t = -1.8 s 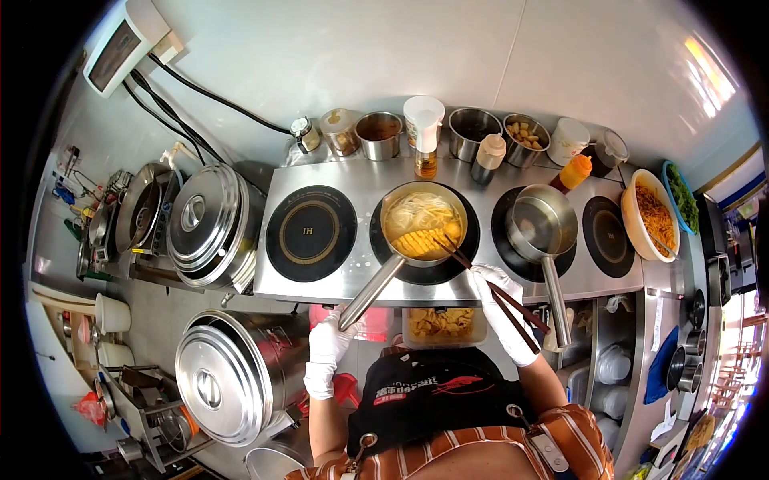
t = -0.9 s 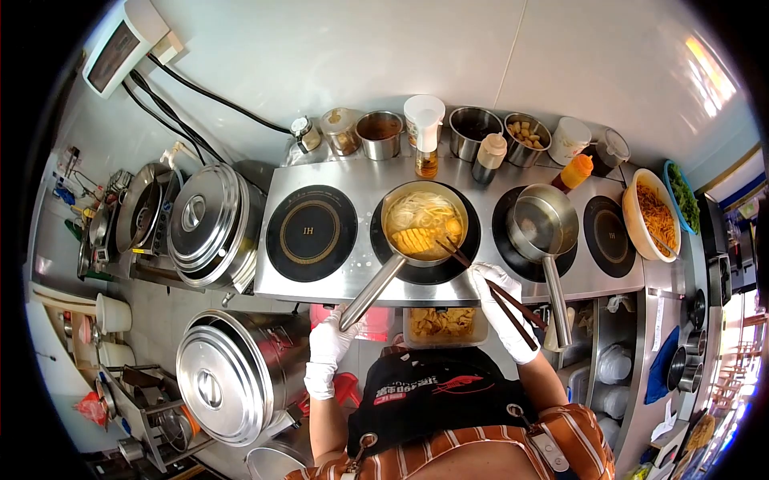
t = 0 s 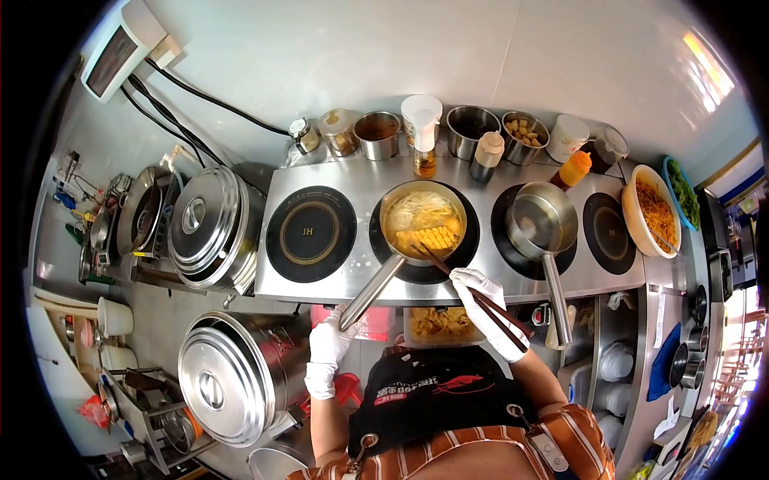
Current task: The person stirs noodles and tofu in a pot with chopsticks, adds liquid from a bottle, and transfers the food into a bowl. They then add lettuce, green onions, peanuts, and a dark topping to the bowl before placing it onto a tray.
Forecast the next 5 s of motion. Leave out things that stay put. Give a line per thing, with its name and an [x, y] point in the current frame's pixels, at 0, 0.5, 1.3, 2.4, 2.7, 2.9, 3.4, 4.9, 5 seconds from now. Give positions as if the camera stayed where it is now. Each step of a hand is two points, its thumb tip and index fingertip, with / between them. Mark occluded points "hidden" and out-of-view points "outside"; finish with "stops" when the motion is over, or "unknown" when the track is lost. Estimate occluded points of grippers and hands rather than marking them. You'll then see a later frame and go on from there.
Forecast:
long dark wooden chopsticks: [475, 295] [476, 298] [607, 281] [537, 237] [232, 180] [227, 228] [249, 255] [202, 211] [202, 214]
empty steel saucepan: [541, 220] [541, 220] [561, 223] [290, 237] [275, 233] [283, 239] [281, 225] stops
round steel stockpot lid: [202, 218] [202, 218] [202, 218] [202, 218] [202, 218] [202, 218] [202, 218] [165, 210] [165, 211]
long-handled steel ladle: hidden hidden hidden hidden hidden hidden [228, 253] [202, 206] [202, 212]
left hand: [360, 325]/[341, 305] [362, 327]/[342, 306] [564, 290]/[564, 297] [300, 331]/[304, 324] [283, 316]/[289, 310] [288, 313]/[294, 306] [186, 244]/[187, 247] [151, 219]/[153, 222] [150, 221]/[152, 223]
right hand: [455, 283]/[455, 276] [456, 284]/[455, 276] [623, 282]/[611, 278] [603, 171]/[600, 159] [218, 196]/[226, 203] [208, 227]/[212, 232] [225, 242]/[234, 248] [203, 216]/[212, 213] [206, 217]/[213, 213]

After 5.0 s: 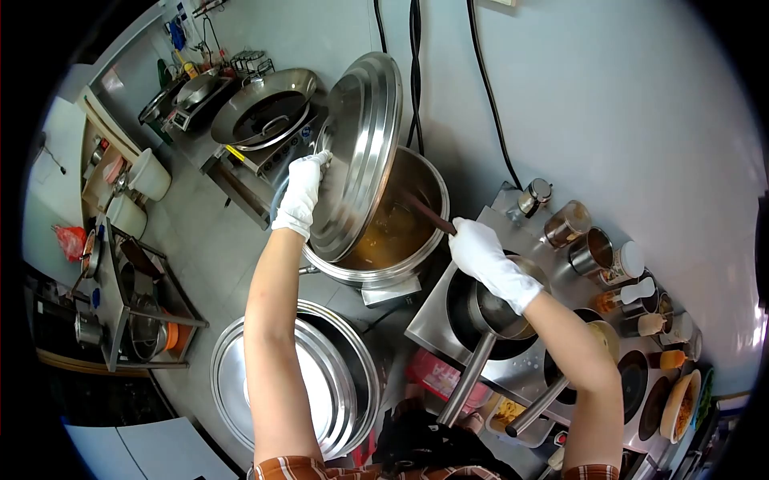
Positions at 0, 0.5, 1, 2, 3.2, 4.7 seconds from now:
long dark wooden chopsticks: [442, 223] [535, 332] [599, 273] [638, 472] outside [638, 420]
empty steel saucepan: [506, 302] [506, 302] [506, 302] [506, 302] [522, 322] [513, 302]
round steel stockpot lid: [356, 156] [358, 170] [364, 179] [369, 205] [377, 205] [377, 205]
long-handled steel ladle: [418, 206] [452, 255] [498, 250] [580, 360] [541, 404] [541, 404]
left hand: [328, 154]/[330, 159] [333, 167]/[333, 173] [344, 173]/[343, 181] [370, 197]/[361, 199] [444, 377]/[423, 363] [475, 432]/[477, 426]
right hand: [452, 236]/[457, 234] [520, 324]/[512, 290] [576, 287]/[565, 285] [642, 455]/[628, 454] unknown

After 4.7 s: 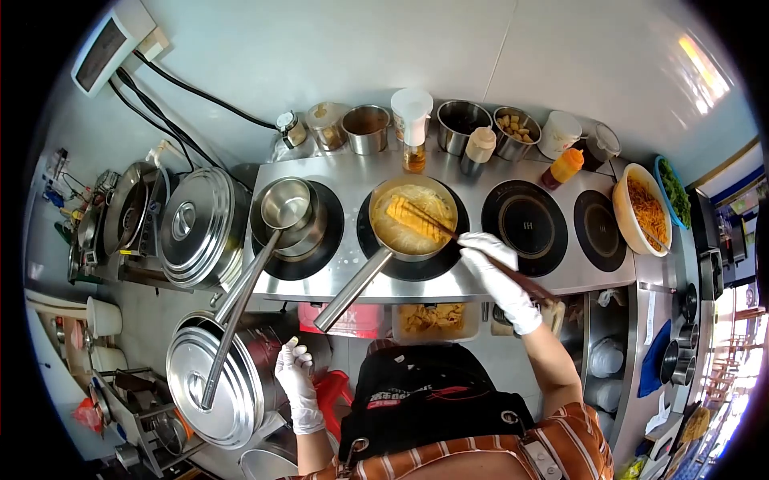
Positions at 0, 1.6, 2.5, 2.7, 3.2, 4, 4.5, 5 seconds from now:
long dark wooden chopsticks: [483, 254] [463, 316] [441, 289] [440, 292] [443, 294] [483, 257] [502, 248] [486, 259]
dark sauce squeeze bottle with beige cap: [477, 150] [477, 150] [473, 156] [465, 177] [476, 177] [486, 157] stops
left hand: [283, 345]/[294, 340] [438, 268]/[451, 274] [431, 262]/[436, 265] [428, 262]/[434, 266] [432, 258]/[438, 262] [455, 238]/[463, 241] [456, 306]/[469, 312] [405, 342]/[400, 340]
right hand: [466, 254]/[465, 245] [450, 310]/[445, 293] [469, 167]/[483, 144] [478, 181]/[471, 151] [481, 175]/[467, 162] [492, 249]/[488, 219] [492, 257]/[489, 246] [476, 261]/[476, 253]

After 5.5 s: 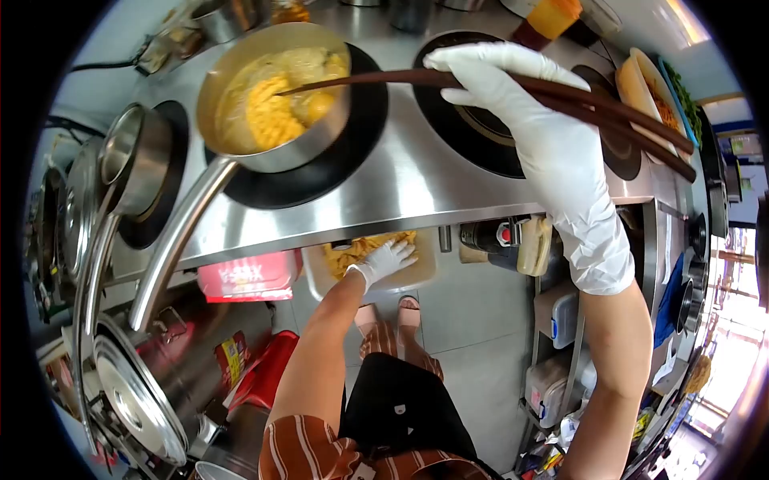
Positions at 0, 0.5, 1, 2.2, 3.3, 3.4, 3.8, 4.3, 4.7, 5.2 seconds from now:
long dark wooden chopsticks: [505, 86] [522, 92] [519, 88] [468, 67] outside [322, 22] [309, 39] outside [330, 34] outside
handful of fried tofu skin pieces: hidden [403, 247] [404, 247] [347, 295] [213, 93] [213, 93] [213, 93] [213, 93] hidden hidden
left hand: [396, 264]/[415, 256] [402, 259]/[409, 251] [398, 255]/[403, 252] [349, 291]/[339, 283] [122, 95]/[121, 74] [78, 142]/[76, 116] [97, 293]/[91, 274] [123, 299]/[125, 281] [144, 315]/[153, 297] [170, 318]/[177, 296]
right hand: [471, 76]/[446, 62] [473, 79]/[458, 70] [461, 81]/[447, 74] [420, 78]/[405, 60] outside [294, 40]/[287, 19] [330, 49]/[309, 34] [225, 10]/outside [315, 45]/[305, 33] outside

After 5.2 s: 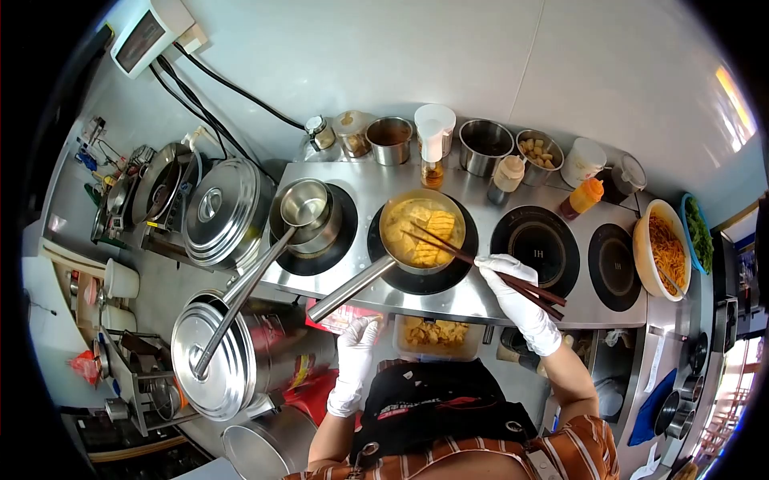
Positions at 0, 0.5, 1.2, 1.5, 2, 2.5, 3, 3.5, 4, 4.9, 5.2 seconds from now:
long dark wooden chopsticks: [488, 268] [473, 267] [494, 259] [480, 282] [498, 278] [448, 306] [400, 301] [407, 296] [405, 307] [409, 299] [420, 300]
oil spray bottle with white top: [431, 158] [431, 158] [431, 158] [431, 158] [431, 158] [431, 158] [431, 158] [450, 153] [474, 281] [477, 163] [465, 159]
left hand: [377, 325]/[379, 318] [384, 323]/[389, 316] [393, 322]/[396, 316] [390, 326]/[395, 321] [391, 325]/[395, 319] [418, 301]/[436, 311] [406, 276]/[409, 282] [411, 276]/[415, 283] [409, 281]/[411, 289] [414, 278]/[416, 286] [423, 273]/[425, 283]
right hand: [482, 271]/[479, 265] [467, 273]/[464, 264] [494, 264]/[491, 257] [480, 291]/[477, 282] [501, 286]/[500, 276] [446, 314]/[442, 299] [442, 162]/[478, 133] [439, 136]/[456, 121] [455, 260]/[453, 246] [464, 154]/[475, 137] [454, 151]/[468, 134]

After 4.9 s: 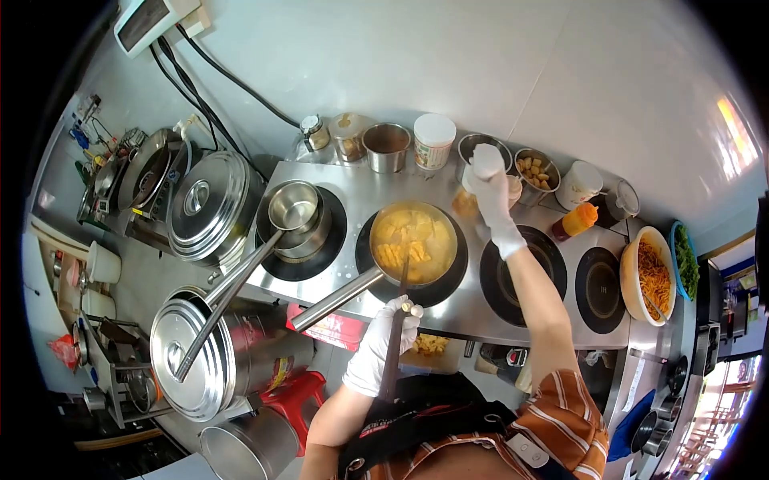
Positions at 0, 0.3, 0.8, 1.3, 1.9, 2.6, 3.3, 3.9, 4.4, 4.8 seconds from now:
long dark wooden chopsticks: [398, 318] [410, 320] [468, 302] [450, 290] [435, 301] [460, 305] [461, 295] [447, 309] [442, 317] [460, 323]
oil spray bottle with white top: [477, 182] [463, 175] [454, 176] stops
left hand: [404, 296]/[406, 305] [413, 292]/[415, 303] [461, 272]/[474, 284] [327, 333]/[341, 339] [334, 351]/[345, 357] [335, 353]/[345, 360] [339, 352]/[350, 360] [309, 337]/[300, 326] [314, 319]/[300, 303] [316, 321]/[302, 305]
right hand: [465, 172]/[478, 156] [453, 166]/[468, 150] [464, 319]/[463, 309] [455, 299]/[456, 288] [435, 310]/[435, 303] [462, 314]/[463, 307] [466, 303]/[466, 298] [447, 324]/[449, 317] [443, 326]/[444, 319] [464, 339]/[467, 331]

